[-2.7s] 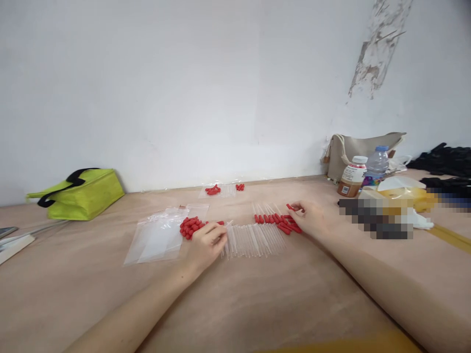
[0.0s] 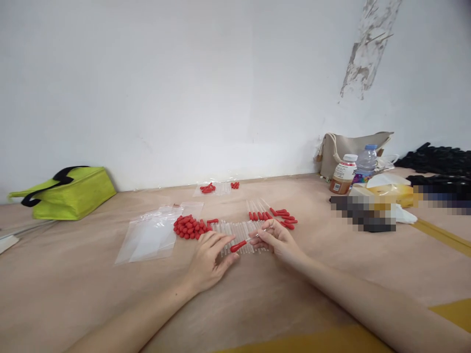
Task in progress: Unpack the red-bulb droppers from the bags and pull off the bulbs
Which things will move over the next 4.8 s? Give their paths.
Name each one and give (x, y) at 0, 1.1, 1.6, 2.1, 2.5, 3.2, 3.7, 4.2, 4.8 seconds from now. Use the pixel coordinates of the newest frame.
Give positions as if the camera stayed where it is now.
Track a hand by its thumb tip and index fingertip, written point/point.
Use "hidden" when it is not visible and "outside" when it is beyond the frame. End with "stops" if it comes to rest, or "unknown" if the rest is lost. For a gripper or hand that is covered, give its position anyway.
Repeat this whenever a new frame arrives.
red rubber bulb: (238, 246) (231, 265) (223, 241) (228, 238) (242, 244) (281, 212) hidden hidden hidden
clear glass dropper tube: (255, 239) (248, 263) (264, 227) (261, 237) hidden hidden hidden hidden hidden
red rubber bulb: hidden hidden hidden hidden hidden (270, 216) (269, 215) (256, 219) (231, 255)
clear glass dropper tube: hidden hidden hidden hidden hidden (265, 205) (266, 204) (272, 212) (247, 254)
left hand: (234, 252)/(236, 239) (222, 263)/(227, 265) (216, 245)/(225, 235) (222, 244)/(225, 232) (229, 253)/(231, 235) (216, 245)/(219, 244) (214, 244)/(217, 235) (219, 244)/(222, 239) (233, 257)/(235, 258)
right hand: (261, 231)/(264, 230) (261, 258)/(263, 262) (269, 227)/(264, 226) (257, 235)/(256, 231) (255, 238)/(251, 239) (286, 211)/(288, 214) (268, 209)/(270, 207) (265, 212)/(266, 212) (255, 254)/(248, 251)

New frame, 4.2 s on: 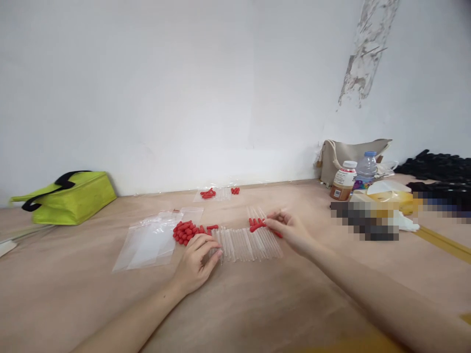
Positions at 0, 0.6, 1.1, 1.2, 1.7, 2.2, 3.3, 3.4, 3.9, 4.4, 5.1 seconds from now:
red rubber bulb: (257, 227) (231, 263) (232, 275) (232, 277) (208, 243) (208, 237) (279, 215) (281, 211) (279, 219) hidden hidden
clear glass dropper tube: (272, 219) (248, 263) (247, 272) (248, 274) (271, 233) (267, 239) hidden hidden hidden hidden hidden
red rubber bulb: hidden hidden hidden hidden hidden hidden hidden hidden (261, 222) (261, 222) (259, 235)
clear glass dropper tube: hidden hidden hidden hidden hidden hidden hidden hidden (257, 211) (256, 212) (262, 220)
left hand: (219, 251)/(223, 246) (233, 265)/(235, 266) (227, 274)/(230, 280) (227, 275)/(231, 280) (208, 247)/(213, 242) (208, 243)/(209, 232) (223, 259)/(225, 243) (220, 256)/(223, 241) (221, 258)/(226, 247) (221, 257)/(224, 258) (222, 259)/(226, 260)
right hand: (266, 219)/(266, 219) (255, 262)/(249, 259) (257, 271)/(258, 275) (258, 271)/(259, 275) (273, 233)/(269, 234) (269, 236)/(269, 243) (276, 219)/(274, 219) (282, 215)/(281, 215) (286, 215)/(283, 216) (259, 212)/(259, 215) unknown

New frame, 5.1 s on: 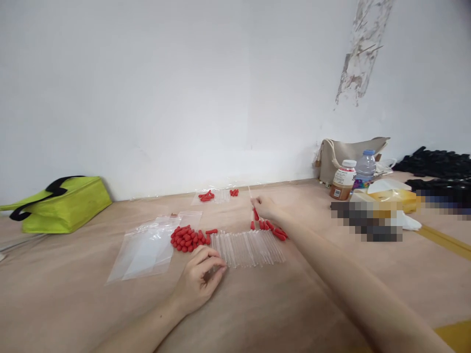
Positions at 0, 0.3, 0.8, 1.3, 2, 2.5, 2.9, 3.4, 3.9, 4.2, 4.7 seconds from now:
red rubber bulb: (260, 239) (259, 249) (231, 271) (221, 274) (203, 241) (215, 246) (239, 273) (280, 222) (280, 217) stops
clear glass dropper tube: (263, 223) (267, 229) (251, 270) (256, 270) (266, 242) (265, 250) hidden hidden hidden hidden hidden
left hand: (222, 266)/(227, 267) (224, 265)/(230, 261) (233, 276)/(238, 272) (220, 276)/(225, 279) (204, 247)/(206, 235) (212, 252)/(209, 236) (236, 277)/(241, 255) (212, 254)/(215, 248) (216, 259)/(220, 255) stops

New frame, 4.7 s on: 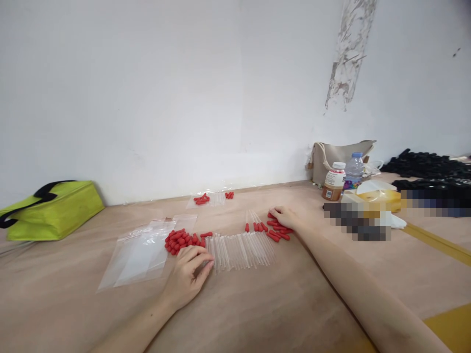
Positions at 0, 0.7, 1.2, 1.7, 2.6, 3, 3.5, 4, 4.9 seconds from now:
red rubber bulb: (247, 227) (248, 229) (234, 225) (223, 278) (178, 234) (158, 236) (162, 243) stops
clear glass dropper tube: (247, 217) (248, 218) (246, 209) (239, 274) (265, 238) (262, 248) (261, 251) (269, 247) hidden
glass dropper with red bulb: hidden hidden hidden (263, 224) (263, 224) (263, 224) (263, 224) (263, 224) (261, 208)
left hand: (210, 262)/(215, 260) (246, 224)/(239, 223) (236, 226)/(233, 227) (225, 282)/(227, 277) (187, 246)/(192, 237) (166, 235)/(159, 231) (162, 236)/(159, 242) (171, 239)/(170, 238) (217, 276)/(223, 270)

